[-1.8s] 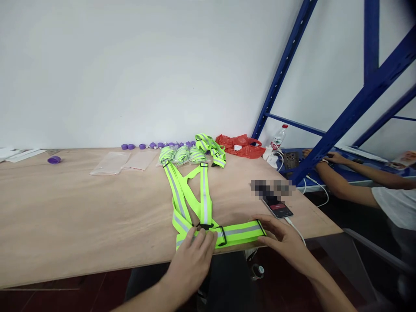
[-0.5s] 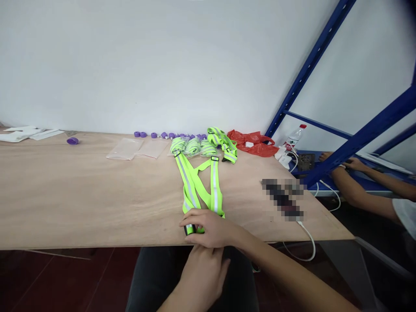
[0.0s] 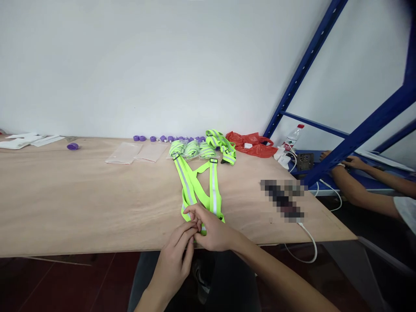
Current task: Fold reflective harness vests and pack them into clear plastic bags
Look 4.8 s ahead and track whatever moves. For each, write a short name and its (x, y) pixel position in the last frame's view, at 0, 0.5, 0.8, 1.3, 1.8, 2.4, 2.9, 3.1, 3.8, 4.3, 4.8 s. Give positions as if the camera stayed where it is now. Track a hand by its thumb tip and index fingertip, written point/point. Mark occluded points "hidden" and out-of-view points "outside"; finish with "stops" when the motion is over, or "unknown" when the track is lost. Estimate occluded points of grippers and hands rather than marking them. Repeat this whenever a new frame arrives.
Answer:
neon green reflective harness vest: (200, 196) (202, 205) (204, 202) (202, 203) (201, 197) (202, 201) (201, 203) (202, 203) (203, 207) (202, 209) (203, 211)
left hand: (192, 238)/(201, 227) (190, 244)/(201, 228) (201, 252)/(214, 230) (221, 254)/(220, 227) (223, 253)/(220, 229) (219, 255)/(220, 229) (217, 256)/(220, 229) (212, 249)/(221, 228) (200, 242)/(204, 234) (195, 242)/(203, 233) (195, 242)/(200, 237)
right hand: (198, 236)/(184, 216) (225, 244)/(209, 232) (228, 250)/(217, 233) (224, 228)/(219, 234) (185, 215)/(182, 214) (195, 213)/(185, 208) (221, 226)/(211, 213) (225, 243)/(216, 225) (221, 244)/(213, 228) (221, 244)/(214, 232) (225, 243)/(215, 233)

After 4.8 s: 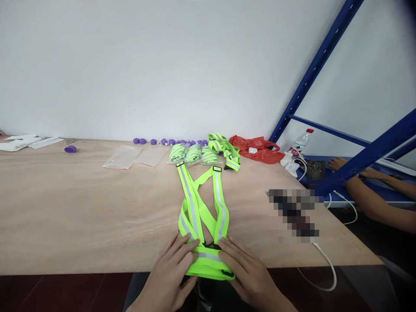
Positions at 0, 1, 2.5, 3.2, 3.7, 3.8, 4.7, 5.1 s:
neon green reflective harness vest: (205, 227) (205, 215) (209, 229) (209, 226) (212, 219) (213, 219) (207, 227) (205, 225)
left hand: (195, 266)/(200, 260) (196, 222)/(198, 231) (201, 270)/(199, 253) (202, 260)/(201, 248) (204, 229)/(205, 232) (204, 230)/(205, 232) (205, 238)/(204, 238) (208, 234)/(208, 233)
right hand: (230, 268)/(217, 255) (217, 227)/(218, 231) (221, 268)/(215, 246) (223, 258)/(216, 246) (221, 227)/(217, 225) (220, 230)/(218, 228) (217, 238)/(216, 211) (218, 244)/(215, 219)

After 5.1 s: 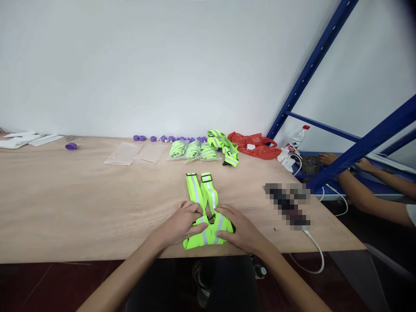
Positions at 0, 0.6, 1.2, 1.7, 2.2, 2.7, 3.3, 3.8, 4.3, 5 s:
neon green reflective harness vest: (205, 217) (211, 215) (211, 214) (213, 216) (211, 220) (211, 222) (212, 221) (212, 217) (212, 215) (211, 201)
left hand: (207, 224)/(207, 223) (202, 219)/(212, 218) (203, 221)/(214, 216) (203, 222)/(213, 219) (209, 250)/(213, 232) (204, 253)/(214, 233) (214, 259)/(214, 232) (207, 251)/(215, 231) (212, 251)/(216, 226) (209, 196)/(208, 201)
right hand: (217, 234)/(214, 211) (215, 226)/(216, 206) (216, 219)/(216, 198) (209, 243)/(208, 210) (214, 253)/(210, 218) (215, 261)/(209, 218) (215, 258)/(208, 217) (215, 250)/(210, 222) (216, 240)/(215, 223) (218, 192)/(215, 199)

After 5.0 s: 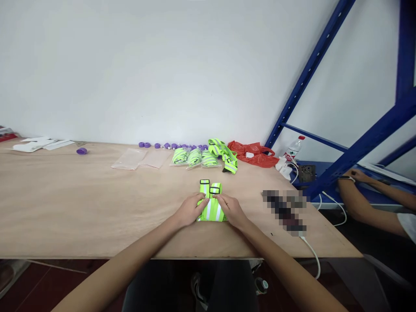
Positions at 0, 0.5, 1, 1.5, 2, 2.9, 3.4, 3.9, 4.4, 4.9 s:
neon green reflective harness vest: (211, 205) (212, 206) (211, 206) (211, 207) (213, 207) (213, 202) (215, 196) (214, 193) (213, 192) (208, 187)
left hand: (209, 199)/(208, 205) (209, 199)/(207, 202) (210, 211)/(211, 200) (213, 216)/(215, 205) (212, 218)/(212, 204) (213, 204)/(207, 200) (213, 201)/(214, 197) (211, 181)/(210, 185) (211, 181)/(207, 182) (208, 175)/(203, 179)
right hand: (218, 196)/(214, 203) (214, 205)/(214, 204) (212, 214)/(212, 193) (213, 209)/(210, 194) (216, 226)/(214, 200) (217, 212)/(213, 202) (217, 198)/(213, 196) (218, 185)/(216, 181) (215, 182)/(217, 186) (204, 185)/(210, 179)

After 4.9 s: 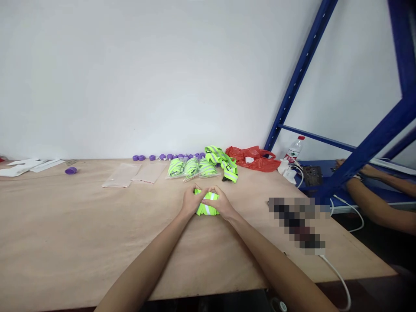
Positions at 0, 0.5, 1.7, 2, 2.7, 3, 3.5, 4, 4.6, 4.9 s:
clear plastic zip bag: (150, 172) (150, 172) (152, 169) (164, 173) (183, 181) (180, 181) (187, 174) stops
left hand: (206, 188)/(201, 193) (201, 184)/(199, 183) (148, 180)/(148, 175) (161, 180)/(163, 175) (188, 198)/(201, 184) (190, 203)/(206, 186) (199, 207)/(205, 196) (195, 183)/(198, 185) (205, 191)/(195, 185) (202, 188)/(196, 182)
right hand: (202, 200)/(208, 192) (201, 199)/(199, 192) (212, 192)/(208, 184) (212, 192)/(208, 185) (206, 195)/(203, 191) (207, 195)/(205, 188) (211, 193)/(209, 186) (211, 191)/(215, 190) (210, 192)/(215, 187) (211, 191)/(216, 187)

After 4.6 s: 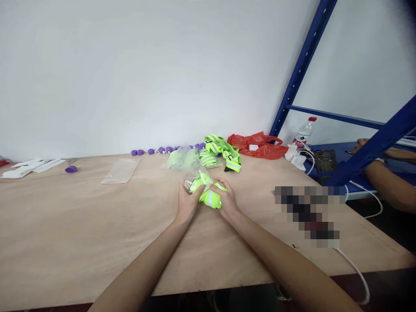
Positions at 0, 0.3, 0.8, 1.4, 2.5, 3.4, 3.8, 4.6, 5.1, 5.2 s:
neon green reflective harness vest: (207, 191) (208, 191) (206, 189) (201, 185) (194, 183) (190, 174) (180, 170) (192, 173) (187, 171) (187, 171)
clear plastic zip bag: (184, 165) (185, 165) (188, 173) (185, 176) (186, 175) (191, 177) (183, 175) (193, 178) stops
left hand: (204, 184)/(194, 177) (201, 180)/(194, 174) (209, 187)/(205, 182) (209, 187)/(205, 182) (197, 181)/(197, 180) (205, 186)/(201, 181) (194, 180)/(192, 179) (197, 188)/(198, 188) (192, 184)/(194, 179) (192, 184)/(194, 180)
right hand: (209, 184)/(215, 179) (210, 183)/(217, 178) (211, 182)/(217, 179) (209, 181)/(214, 173) (203, 192)/(202, 191) (204, 197)/(203, 188) (212, 187)/(215, 191) (206, 187)/(210, 192) stops

